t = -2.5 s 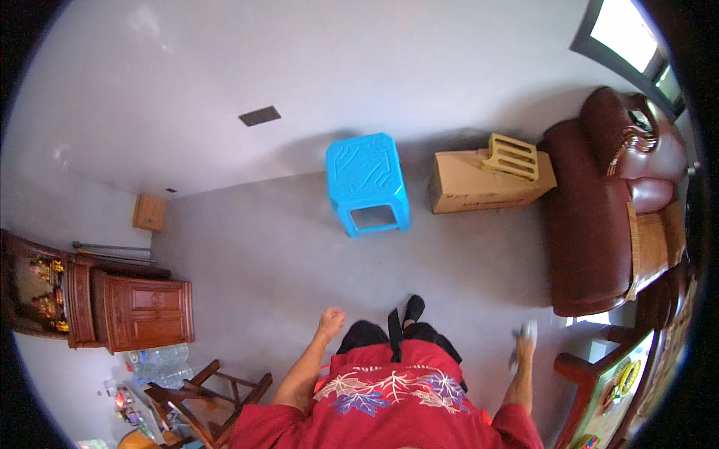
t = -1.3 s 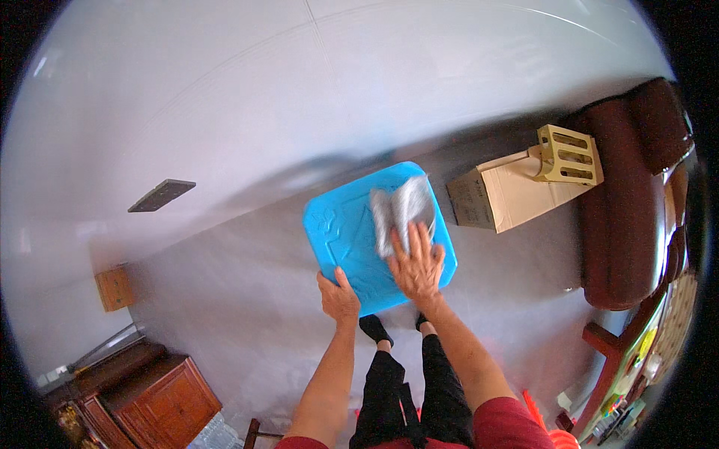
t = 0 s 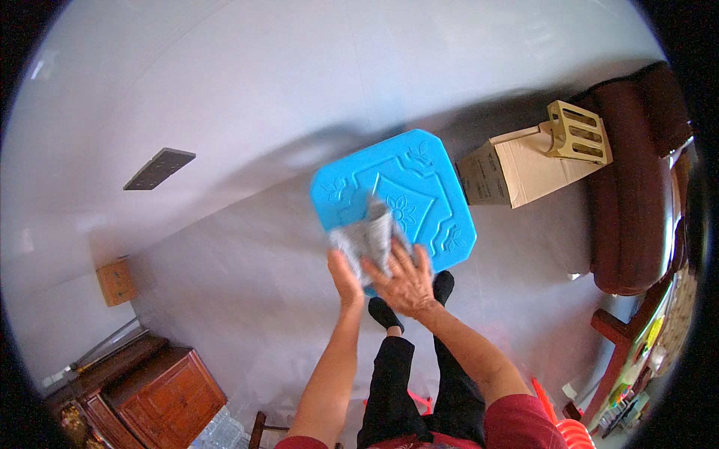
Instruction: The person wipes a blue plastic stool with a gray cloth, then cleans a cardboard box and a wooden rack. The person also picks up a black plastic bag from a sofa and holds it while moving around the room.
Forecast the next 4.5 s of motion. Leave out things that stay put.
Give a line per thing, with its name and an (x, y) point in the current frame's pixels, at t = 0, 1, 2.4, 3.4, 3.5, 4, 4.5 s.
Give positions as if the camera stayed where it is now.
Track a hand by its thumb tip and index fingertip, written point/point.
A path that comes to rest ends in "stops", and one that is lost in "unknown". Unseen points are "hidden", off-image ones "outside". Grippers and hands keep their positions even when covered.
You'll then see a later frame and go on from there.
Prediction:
blue plastic stool: (395, 207) (435, 209) (446, 231) (414, 233) (408, 235) (422, 233) (418, 234)
gray cloth: (371, 238) (428, 144) (450, 212) (424, 247) (416, 228) (398, 161) (410, 167)
left hand: (332, 250)/(333, 245) (393, 255)/(369, 218) (389, 253)/(368, 211) (368, 272)/(337, 233) (370, 275)/(340, 236) (376, 278)/(341, 237) (375, 280)/(340, 238)
right hand: (378, 285)/(365, 263) (428, 181)/(433, 149) (450, 222)/(439, 220) (408, 289)/(412, 261) (406, 276)/(407, 248) (411, 165)/(399, 163) (412, 174)/(407, 170)

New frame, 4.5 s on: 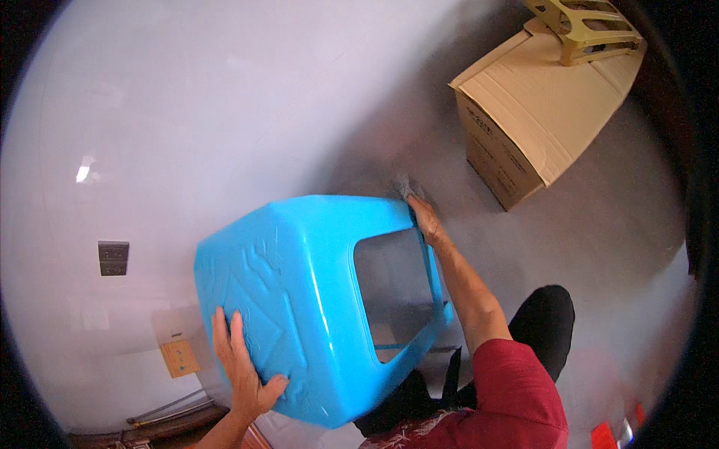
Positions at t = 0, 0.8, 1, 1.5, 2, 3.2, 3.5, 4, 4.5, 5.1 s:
blue plastic stool: (315, 303) (304, 316) (302, 311) (268, 331) (217, 327) (236, 327) (266, 344) (263, 339) (271, 335) (278, 319)
gray cloth: (407, 189) (430, 234) (400, 182) (295, 251) (229, 345) (254, 343) (237, 268) (225, 284) (215, 317) (239, 213)
left hand: (287, 373)/(232, 316) (296, 368)/(237, 315) (299, 366)/(240, 313) (297, 372)/(235, 313) (288, 386)/(227, 333) (307, 391)/(277, 358) (276, 300)/(234, 257) (248, 319)/(232, 281) (244, 348)/(209, 308) (226, 226)/(251, 200)
right hand: (408, 197)/(409, 194) (436, 230)/(433, 228) (405, 183)/(400, 184) (330, 339)/(294, 314) (274, 388)/(198, 337) (315, 389)/(303, 385) (322, 387)/(284, 370) (320, 384)/(284, 365) (325, 393)/(294, 365) (311, 400)/(297, 361)

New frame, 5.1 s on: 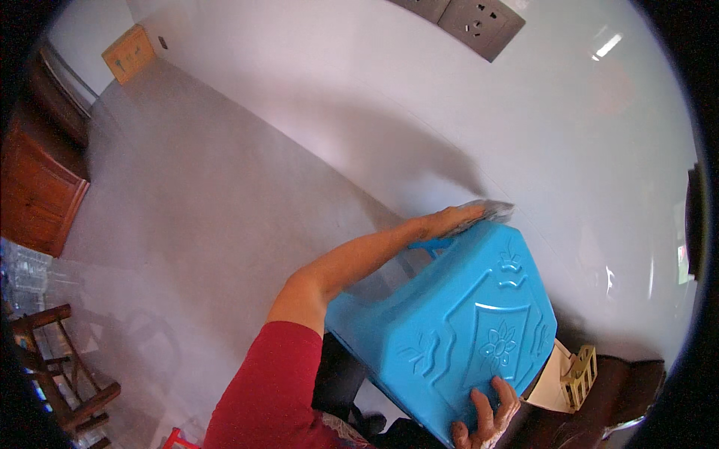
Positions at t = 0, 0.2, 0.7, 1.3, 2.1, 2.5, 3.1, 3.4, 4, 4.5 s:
blue plastic stool: (449, 328) (447, 321) (456, 311) (446, 324) (435, 322) (436, 322) (434, 332) (460, 334) (460, 350) (487, 344)
gray cloth: (485, 212) (449, 218) (408, 230) (482, 221) (355, 270) (325, 295) (335, 293) (390, 338) (509, 249) (414, 357)
left hand: (484, 210)/(488, 215) (450, 220)/(458, 223) (415, 235)/(417, 234) (469, 230)/(481, 224) (348, 293)/(356, 280) (327, 293)/(330, 299) (330, 298)/(346, 298) (395, 376)/(401, 343) (515, 267)/(515, 224) (380, 391)/(408, 369)
right hand: (457, 422)/(479, 391) (455, 425)/(481, 392) (460, 424)/(487, 396) (460, 426)/(489, 397) (464, 421)/(493, 388) (465, 421)/(496, 385) (462, 415)/(487, 383) (460, 413)/(484, 383) (454, 408)/(479, 383) (450, 410)/(477, 388)

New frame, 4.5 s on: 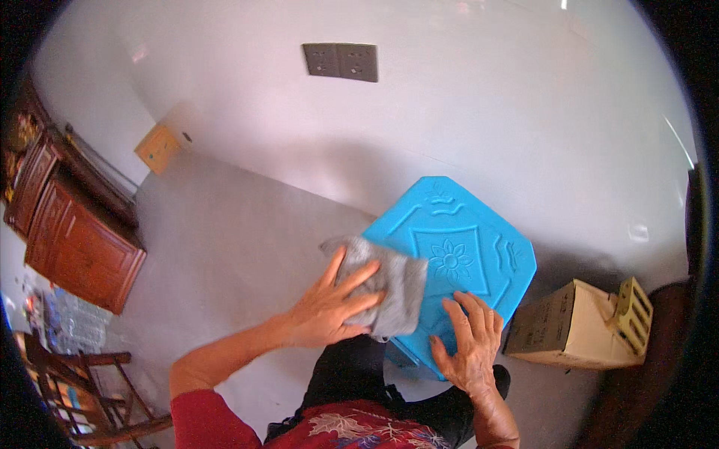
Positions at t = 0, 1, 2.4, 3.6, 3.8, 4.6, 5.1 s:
blue plastic stool: (444, 264) (441, 266) (363, 259) (359, 258) (363, 256) (337, 267) (313, 271)
gray cloth: (384, 286) (512, 245) (405, 305) (404, 322) (411, 306) (377, 224) (365, 276)
left hand: (366, 323)/(380, 295) (409, 316)/(388, 296) (352, 292)/(355, 244) (351, 291)/(355, 245) (359, 294)/(359, 245) (356, 287)/(330, 218) (391, 310)/(371, 261)
right hand: (437, 339)/(449, 305) (496, 268)/(505, 245) (403, 307)/(409, 300) (400, 324)/(404, 330) (386, 339)/(404, 312) (372, 282)/(360, 253) (407, 211)/(387, 199)

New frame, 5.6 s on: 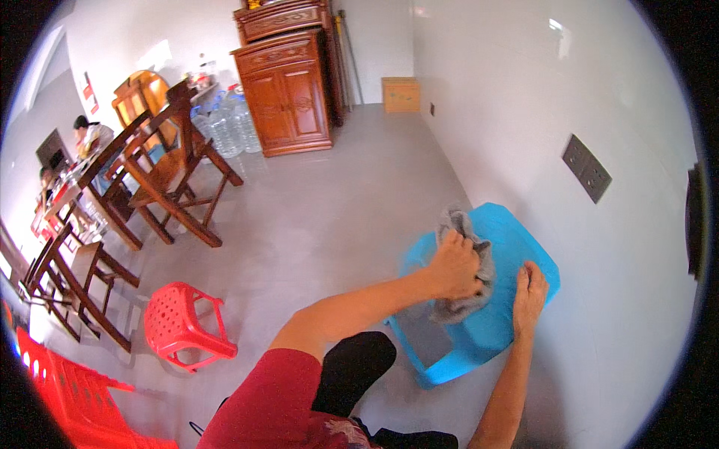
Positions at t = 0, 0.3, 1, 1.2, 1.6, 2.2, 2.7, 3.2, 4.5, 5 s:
blue plastic stool: (485, 301) (464, 304) (471, 285) (466, 277) (456, 271) (459, 267) (461, 266) (451, 272) (477, 290) (470, 282)
gray cloth: (463, 267) (471, 251) (452, 239) (448, 245) (410, 310) (409, 306) (444, 294) (387, 317) (467, 259) (485, 283)
left hand: (476, 286)/(467, 255) (499, 299)/(489, 254) (464, 246)/(459, 216) (449, 241)/(455, 230) (407, 310)/(407, 296) (415, 297)/(416, 293) (444, 293)/(446, 281) (386, 326)/(391, 322) (450, 288)/(463, 254) (465, 244)/(462, 217)
right hand: (524, 272)/(528, 265) (519, 271)/(525, 263) (515, 282)/(524, 269) (519, 286)/(528, 272) (527, 293)/(536, 279) (528, 292)/(539, 280) (527, 292)/(540, 279) (531, 290)/(542, 275) (513, 286)/(526, 273) (513, 283)/(528, 272)

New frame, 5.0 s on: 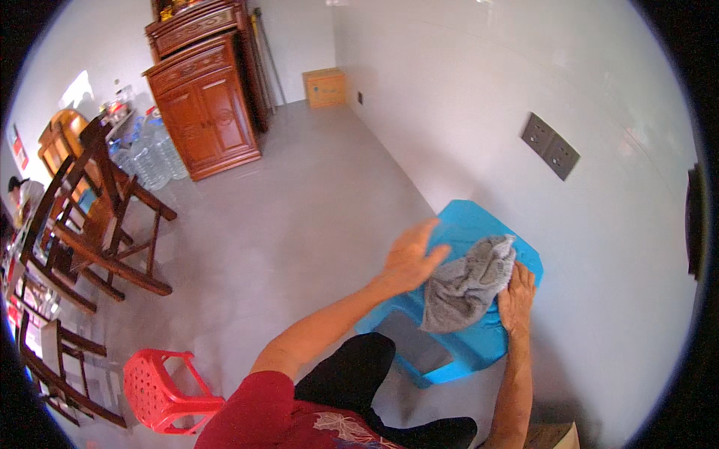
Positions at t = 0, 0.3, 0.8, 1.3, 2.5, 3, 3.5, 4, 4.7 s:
blue plastic stool: (458, 292) (462, 293) (440, 306) (441, 300) (455, 291) (453, 297) (453, 288) (466, 288) (443, 297)
gray cloth: (467, 284) (467, 284) (479, 254) (453, 230) (529, 312) (509, 279) (455, 204) (516, 261) (484, 287)
left hand: (443, 252)/(431, 221) (437, 264)/(433, 240) (455, 260)/(437, 232) (455, 257)/(430, 212) (453, 275)/(440, 237) (452, 281)/(442, 241) (448, 267)/(425, 220) (446, 277)/(437, 242) (456, 264)/(437, 230)
right hand: (498, 278)/(509, 261) (507, 273)/(516, 257) (457, 269)/(463, 243) (429, 258)/(427, 231) (516, 325)/(529, 304) (491, 279)/(501, 250) (430, 239)/(434, 215) (512, 248)/(526, 235) (462, 308)/(471, 284)

